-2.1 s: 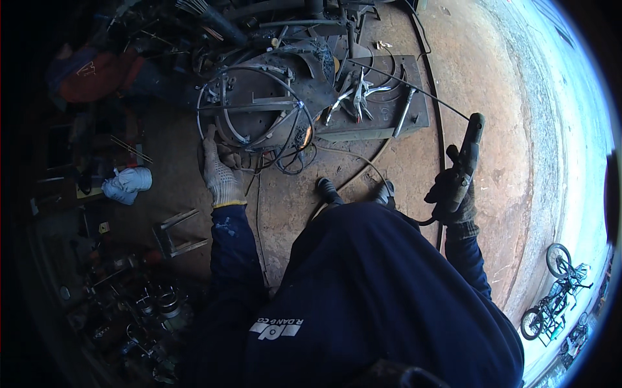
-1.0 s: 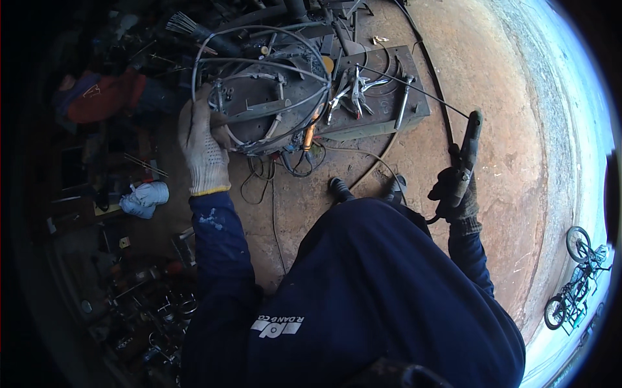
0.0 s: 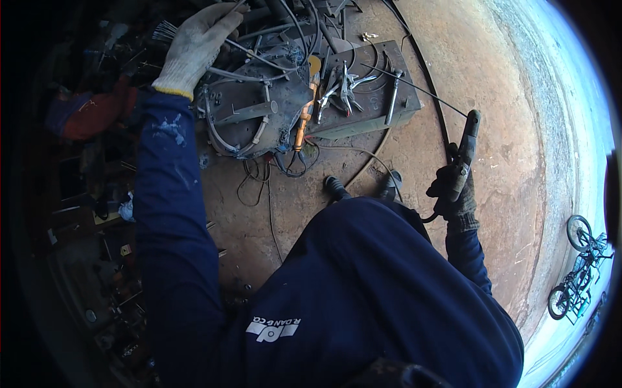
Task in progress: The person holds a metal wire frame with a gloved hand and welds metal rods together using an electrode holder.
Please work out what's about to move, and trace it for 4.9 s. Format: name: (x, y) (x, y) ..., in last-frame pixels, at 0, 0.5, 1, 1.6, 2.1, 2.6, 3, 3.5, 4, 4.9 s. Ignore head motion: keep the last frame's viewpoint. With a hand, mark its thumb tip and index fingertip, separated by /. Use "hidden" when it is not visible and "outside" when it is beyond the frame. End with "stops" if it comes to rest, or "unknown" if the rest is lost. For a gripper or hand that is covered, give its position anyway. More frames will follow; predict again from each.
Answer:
dome-shaped metal wire frame: (264, 41) (267, 88) (256, 97) (259, 92) (265, 98) (268, 98) (276, 98) (284, 89) stops
electrode holder with welding rod: (465, 155) (468, 160) (452, 146) (458, 155) (450, 159) (443, 157) (436, 158) (443, 158) (438, 156) (435, 156)
left hand: (241, 14)/(244, 8) (240, 120)/(254, 107) (226, 132)/(231, 122) (219, 88)/(232, 93) (230, 76)/(242, 87) (229, 74)/(238, 74) (241, 67)/(254, 74) (250, 57)/(268, 62) (255, 56)/(271, 60) (253, 64)/(268, 67)
right hand: (443, 171)/(450, 152) (448, 171)/(456, 156) (434, 163)/(440, 145) (438, 172)/(446, 153) (435, 177)/(439, 152) (426, 176)/(432, 151) (421, 182)/(429, 154) (425, 181)/(434, 153) stops

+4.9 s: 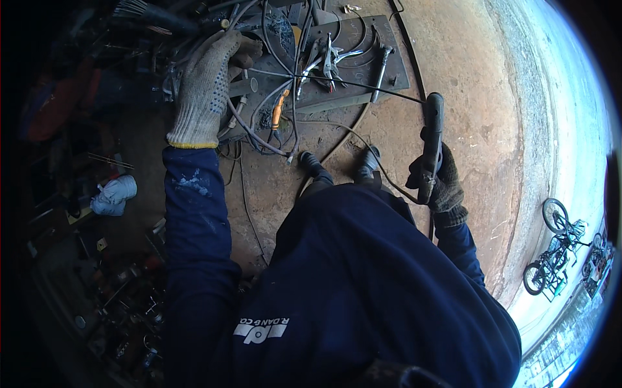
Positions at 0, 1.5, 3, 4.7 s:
electrode holder with welding rod: (431, 146) (430, 146) (422, 143) (398, 67)
left hand: (232, 38)/(250, 42) (235, 34)/(252, 43) (231, 36)/(248, 44) (212, 53)/(226, 54)
right hand: (416, 171)/(427, 140) (416, 170)/(432, 142) (412, 171)/(428, 133) (392, 83)/(395, 77)

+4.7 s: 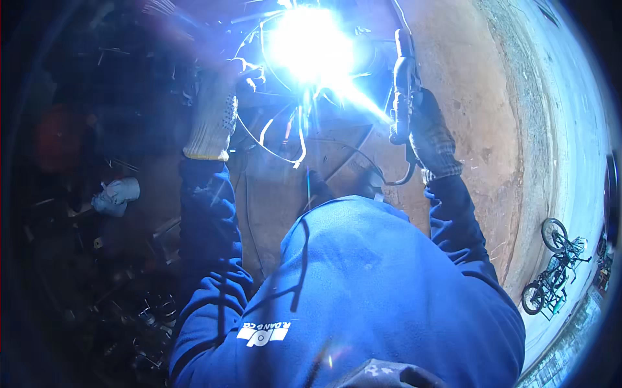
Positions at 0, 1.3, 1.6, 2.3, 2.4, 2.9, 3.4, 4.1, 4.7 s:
dome-shaped metal wire frame: (276, 82) (270, 92) stops
electrode holder with welding rod: (402, 87) (415, 162) (413, 161) (410, 159) (412, 158) (405, 159) (421, 158) (410, 161) (409, 161)
left hand: (229, 66)/(242, 69) (232, 62)/(247, 67) (235, 61)/(248, 70) (235, 65)/(247, 72) (237, 64)/(248, 71) (243, 67)/(252, 72) (231, 65)/(248, 72) (239, 65)/(252, 75) (240, 73)/(253, 66)
right hand: (396, 103)/(399, 97) (402, 190)/(418, 158) (399, 190)/(416, 156) (398, 189)/(415, 154) (399, 187)/(415, 153) (399, 185)/(413, 144) (404, 186)/(422, 153) (398, 192)/(414, 156) (396, 192)/(413, 153)

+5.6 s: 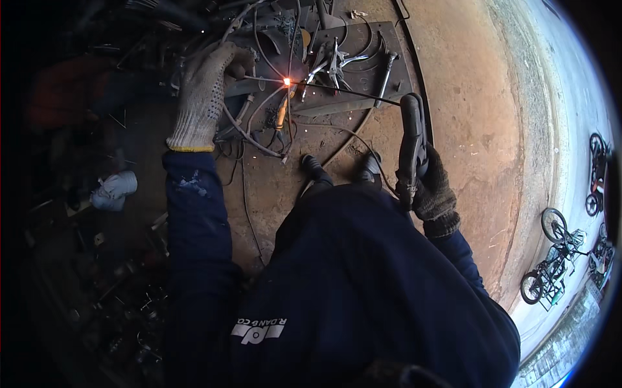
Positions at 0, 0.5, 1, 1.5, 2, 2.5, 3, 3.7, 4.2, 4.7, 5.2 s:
electrode holder with welding rod: (412, 147) (408, 147) (413, 147) (409, 149) (406, 146) (410, 146) (407, 144) (405, 143) (409, 142) (405, 140) (402, 140)
right hand: (399, 177)/(416, 141) (400, 169)/(405, 139) (422, 154)/(411, 149) (397, 179)/(414, 143) (392, 177)/(409, 140) (401, 168)/(409, 142) (394, 177)/(413, 139) (394, 172)/(408, 135) (396, 173)/(413, 137) (391, 172)/(410, 134) (391, 168)/(408, 134)

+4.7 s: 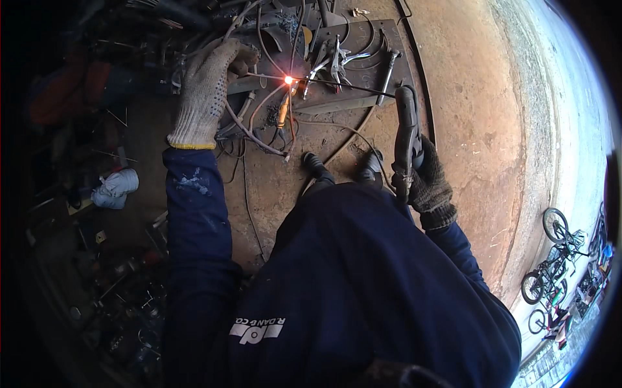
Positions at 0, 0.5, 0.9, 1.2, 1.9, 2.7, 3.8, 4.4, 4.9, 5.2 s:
dome-shaped metal wire frame: (267, 74) (264, 75) (268, 73) (269, 73) (268, 73) (266, 72) (238, 77) (244, 65) (250, 73) (255, 77)
electrode holder with welding rod: (406, 140) (403, 140) (414, 142) (410, 143) (404, 142) (432, 143) (450, 143) (452, 143) (446, 139) (445, 140)
left hand: (233, 43)/(250, 51) (231, 49)/(239, 51) (233, 44)/(248, 51) (236, 43)/(252, 53) (235, 46)/(247, 53) (226, 43)/(242, 49) (160, 72)/(175, 59) (155, 65)/(177, 48) (197, 58)/(209, 52) (211, 64)/(222, 60)
right hand: (392, 172)/(411, 133) (392, 168)/(409, 133) (401, 170)/(417, 138) (395, 174)/(413, 138) (392, 169)/(408, 138) (414, 164)/(429, 136) (431, 159)/(442, 141) (433, 156)/(442, 141) (429, 152)/(440, 139) (428, 153)/(437, 139)

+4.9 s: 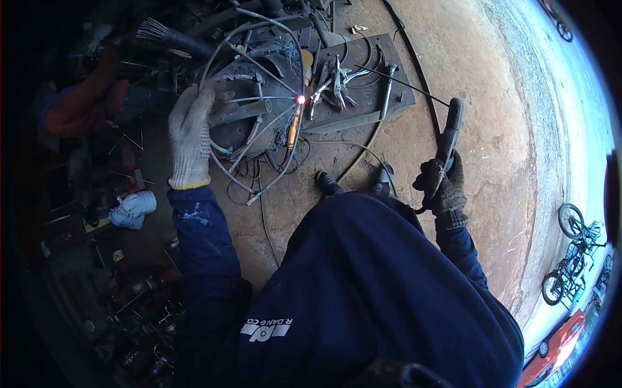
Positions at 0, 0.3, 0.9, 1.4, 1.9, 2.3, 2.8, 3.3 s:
dome-shaped metal wire frame: (255, 101) (260, 104) (256, 111) (251, 93) (250, 95) (251, 84) (282, 76) (310, 97)
electrode holder with welding rod: (446, 146) (445, 147) (446, 146) (446, 150) (452, 149) (455, 150) (439, 131) (414, 104)
left hand: (206, 90)/(217, 83) (220, 94)/(229, 89) (215, 101)/(221, 99) (192, 98)/(208, 85) (182, 108)/(204, 93) (209, 103)/(228, 91) (242, 107)/(261, 94) (279, 133)/(283, 114)
right hand: (430, 161)/(440, 147) (429, 161)/(438, 147) (430, 162)/(437, 148) (432, 165)/(440, 150) (436, 164)/(445, 149) (438, 163)/(444, 152) (452, 120)/(419, 111) (426, 99)/(388, 94)

